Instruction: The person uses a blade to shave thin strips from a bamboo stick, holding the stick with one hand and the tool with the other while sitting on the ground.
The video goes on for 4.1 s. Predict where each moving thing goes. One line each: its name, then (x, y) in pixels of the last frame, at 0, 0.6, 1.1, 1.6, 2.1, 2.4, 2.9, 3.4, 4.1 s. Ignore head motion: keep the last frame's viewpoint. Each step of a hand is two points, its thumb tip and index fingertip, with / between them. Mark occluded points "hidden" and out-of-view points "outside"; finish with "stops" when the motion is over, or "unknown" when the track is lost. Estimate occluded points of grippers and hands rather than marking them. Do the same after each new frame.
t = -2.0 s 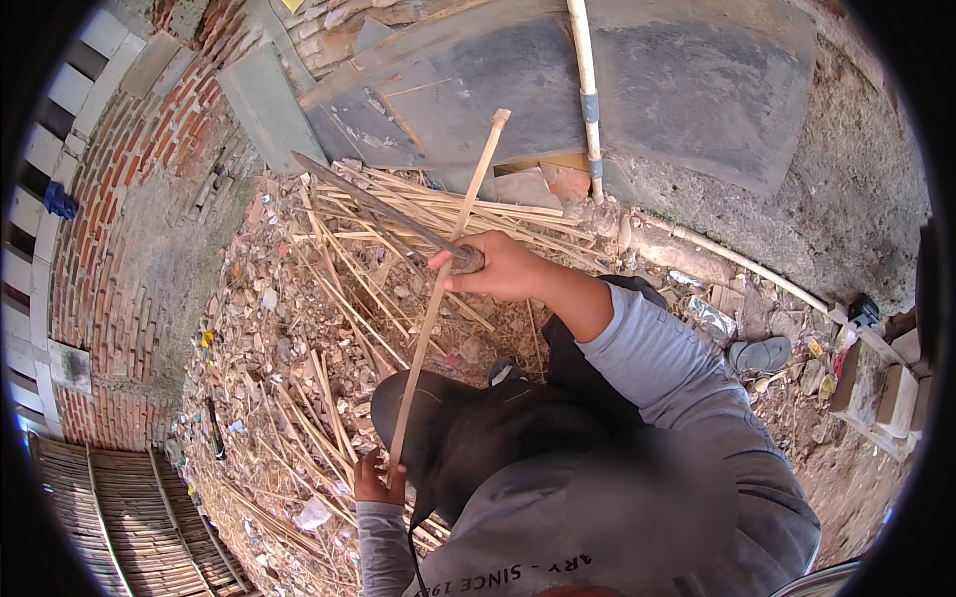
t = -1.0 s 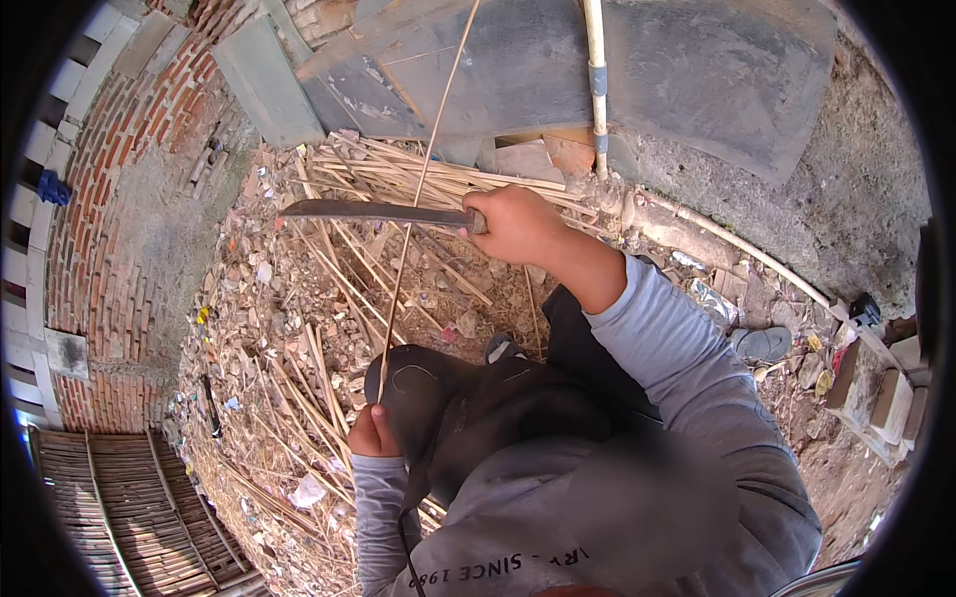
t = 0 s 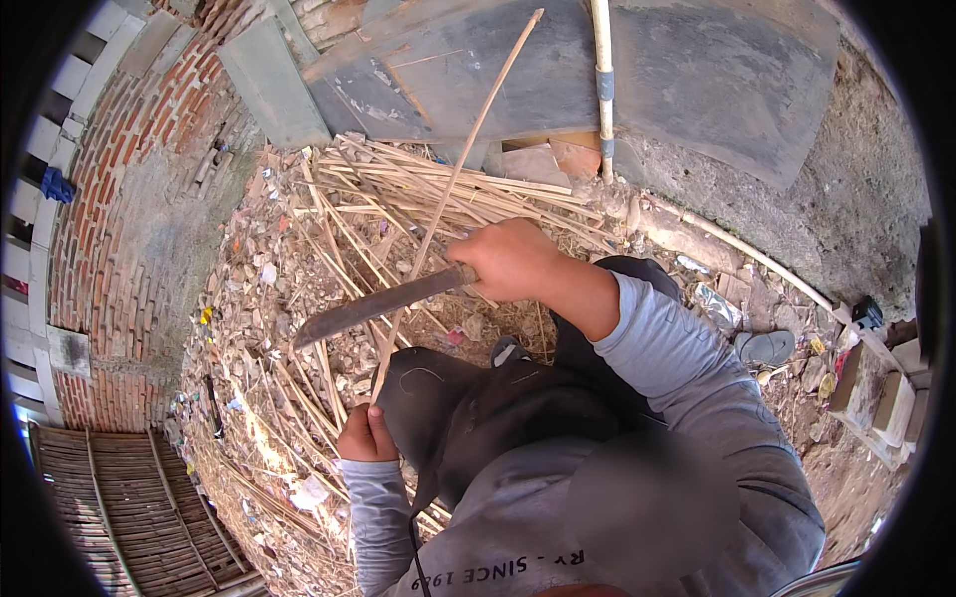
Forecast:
machete with wooden handle: (384, 301) (397, 235) (422, 182) (470, 144) (513, 209) (504, 229) (488, 214) (504, 220) (762, 137)
thin bamboo strip: (435, 224) (393, 225) hidden hidden hidden hidden hidden hidden hidden
left hand: (372, 408)/(376, 413) (353, 435)/(361, 440) (395, 461)/(391, 456) (353, 464)/(360, 462) (369, 413)/(371, 414) (368, 428)/(368, 429) (367, 440)/(368, 443) (378, 432)/(381, 437) (395, 381)/(373, 370)
right hand: (479, 273)/(473, 253) (495, 241)/(488, 222) (500, 215)/(501, 194) (530, 201)/(536, 180) (556, 235)/(560, 220) (553, 243)/(555, 235) (537, 218)/(530, 213) (549, 229)/(544, 224) (752, 239)/(756, 225)

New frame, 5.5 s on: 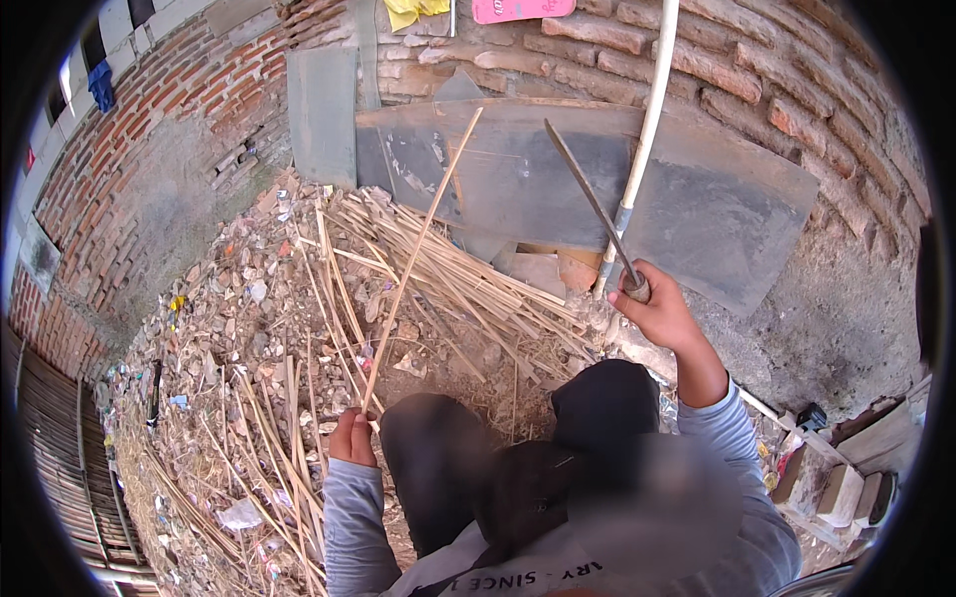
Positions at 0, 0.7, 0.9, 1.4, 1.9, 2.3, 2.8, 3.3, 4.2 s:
machete with wooden handle: (597, 209) (443, 313) (434, 327) (442, 369) (442, 355) (427, 355) (434, 354) (440, 352) (467, 301)
thin bamboo strip: (412, 260) (474, 291) (470, 310) (482, 359) (471, 369) (459, 362) (464, 362) (466, 362) (458, 352)
left hand: (360, 415)/(372, 420) (413, 401)/(414, 410) (416, 422)/(411, 433) (411, 472)/(402, 482) (409, 476)/(400, 489) (404, 474)/(399, 489) (403, 474)/(393, 488) (403, 468)/(394, 482) (397, 469)/(403, 479)
right hand: (612, 298)/(625, 292) (510, 344)/(509, 329) (508, 349)/(509, 337) (521, 374)/(513, 358) (516, 371)/(511, 358) (505, 374)/(499, 361) (513, 370)/(504, 357) (511, 364)/(509, 348) (517, 341)/(516, 328)

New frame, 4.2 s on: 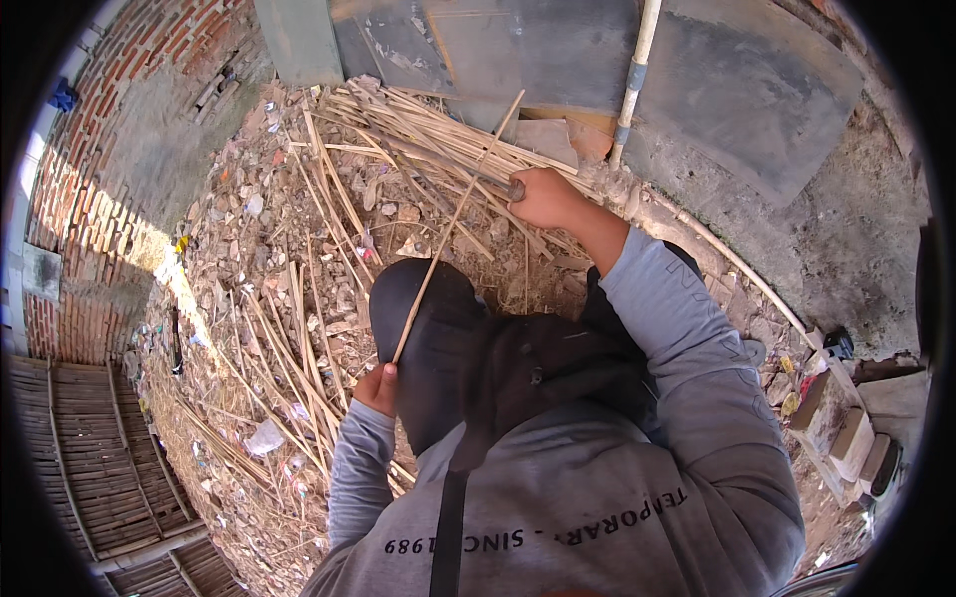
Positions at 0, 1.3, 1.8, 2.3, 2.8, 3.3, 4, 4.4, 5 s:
machete with wooden handle: (456, 167) (411, 248) (444, 179) (435, 180) (449, 170) (457, 173) (403, 255) (402, 249) (438, 196)
right hand: (517, 208)/(516, 195) (510, 235)/(499, 223) (526, 202)/(517, 186) (519, 205)/(515, 195) (523, 201)/(517, 188) (519, 202)/(514, 188) (499, 245)/(486, 234) (495, 244)/(485, 228) (509, 221)/(507, 207)

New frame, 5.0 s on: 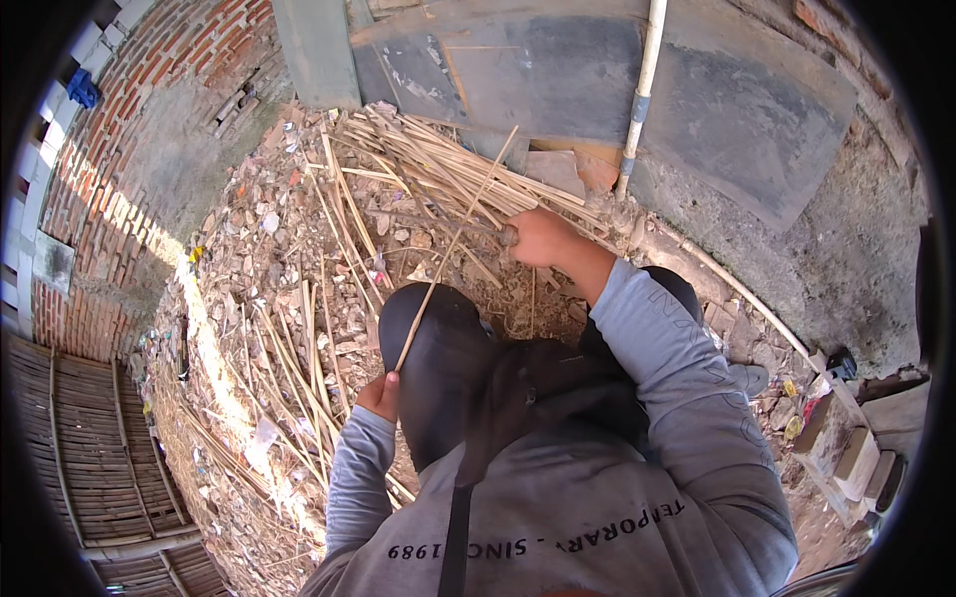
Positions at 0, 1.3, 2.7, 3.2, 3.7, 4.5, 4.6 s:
machete with wooden handle: (448, 224) (421, 275) (447, 231) (433, 260) (423, 267) (425, 255) (427, 250)
left hand: (395, 374)/(402, 388) (382, 373)/(389, 388) (397, 369)/(398, 381) (389, 380)/(386, 396) (390, 377)/(387, 385) (390, 384)/(383, 397) (394, 379)/(388, 396)
right hand: (516, 249)/(514, 236) (512, 270)/(506, 257) (518, 256)/(514, 233) (514, 270)/(504, 250) stops

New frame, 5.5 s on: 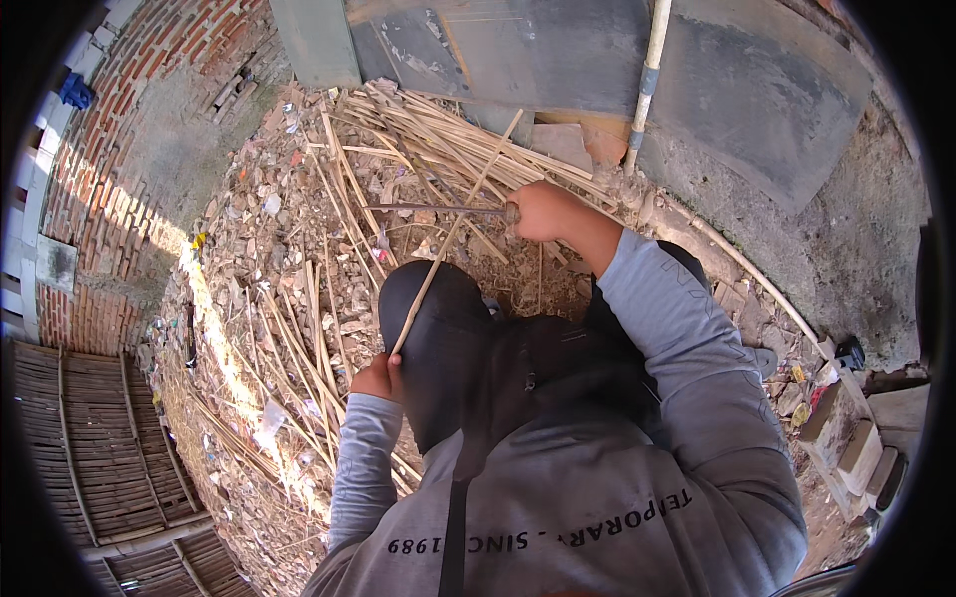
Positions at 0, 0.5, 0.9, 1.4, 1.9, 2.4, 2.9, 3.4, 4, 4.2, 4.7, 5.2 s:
machete with wooden handle: (442, 209) (462, 187) (470, 170) (498, 157) (477, 164) (430, 224) (423, 244) (422, 256) (437, 234) (432, 235) (429, 231) (435, 214)
right hand: (523, 222)/(510, 207) (537, 212)/(531, 199) (536, 200)/(531, 191) (550, 186)/(544, 175) (534, 200)/(533, 182) (510, 236)/(504, 214) (510, 242)/(504, 229) (505, 254)/(506, 240) (518, 237)/(511, 223) (513, 240)/(508, 225) (509, 241)/(509, 227) (514, 237)/(516, 222)

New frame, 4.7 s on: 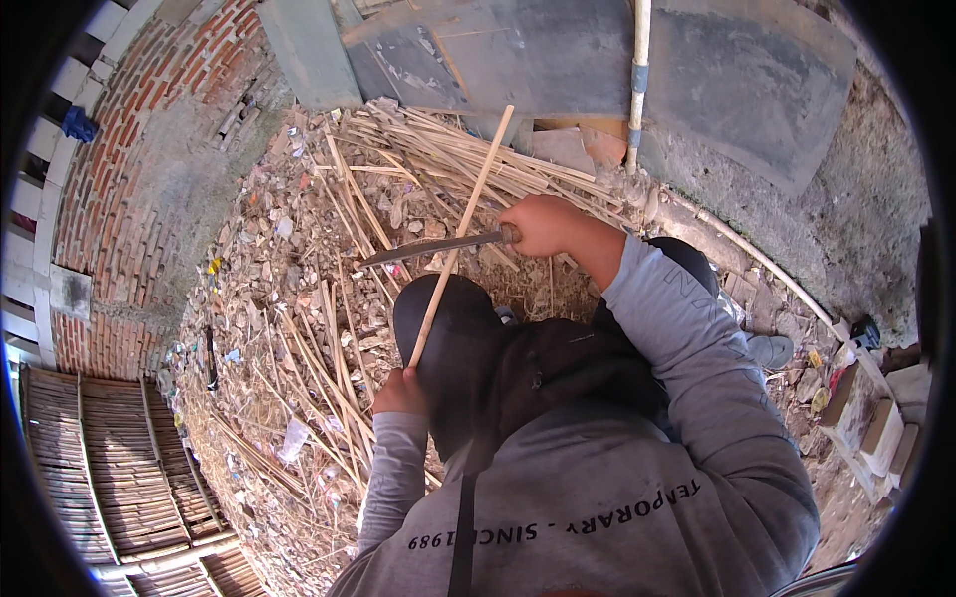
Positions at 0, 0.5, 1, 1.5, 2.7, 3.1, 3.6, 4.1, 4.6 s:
machete with wooden handle: (438, 245) (442, 228) (456, 220) (448, 211) (438, 259) (434, 261) (440, 257) (439, 241) (459, 158)
thin bamboo strip: (457, 240) (461, 245) (467, 252) (464, 248) (470, 245) (458, 245) (459, 247) (461, 247) (463, 275)
right hand: (516, 249)/(515, 235) (521, 245)/(521, 230) (523, 240)/(520, 224) (526, 233)/(521, 223) (517, 255)/(519, 239) (517, 262)/(516, 241) (526, 256)/(521, 242) (522, 253)/(518, 240) (492, 230)/(482, 222)

